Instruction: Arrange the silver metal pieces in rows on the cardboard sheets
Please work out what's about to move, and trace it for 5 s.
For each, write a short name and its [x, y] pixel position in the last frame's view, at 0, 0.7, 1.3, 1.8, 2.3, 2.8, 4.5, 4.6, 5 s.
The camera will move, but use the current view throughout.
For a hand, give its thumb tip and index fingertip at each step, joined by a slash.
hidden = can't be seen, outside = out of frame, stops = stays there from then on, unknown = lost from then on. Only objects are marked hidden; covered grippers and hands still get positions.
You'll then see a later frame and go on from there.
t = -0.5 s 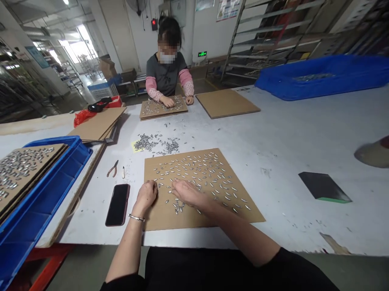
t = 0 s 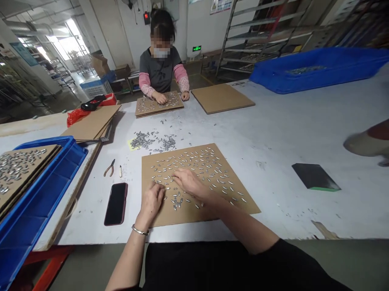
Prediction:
small silver metal piece: hidden [173, 191] [172, 170] [174, 169] hidden hidden hidden hidden hidden
small silver metal piece: [166, 188] [162, 189] [155, 187] [155, 188] [154, 188] [155, 187] hidden hidden hidden
left hand: [162, 188]/[164, 189] [159, 188]/[162, 191] [152, 187]/[154, 189] [153, 187]/[154, 190] [153, 188]/[154, 190] [153, 187]/[154, 189] [145, 181]/[146, 183] stops
right hand: [173, 178]/[173, 180] [175, 192]/[175, 195] [173, 174]/[173, 177] [175, 173]/[175, 175] [173, 180]/[173, 182] [186, 167]/[187, 171] [163, 159]/[164, 162] [164, 159]/[165, 161] [167, 168]/[167, 170]

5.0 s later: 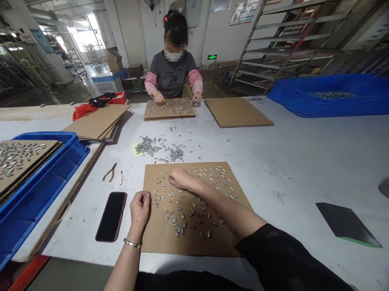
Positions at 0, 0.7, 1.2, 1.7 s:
left hand: [148, 194]/[149, 196] [149, 193]/[149, 194] [168, 215]/[169, 218] [166, 216]/[168, 218]
right hand: [172, 181]/[171, 183] [192, 186]/[193, 191] [184, 212]/[186, 216] [190, 202]/[191, 206]

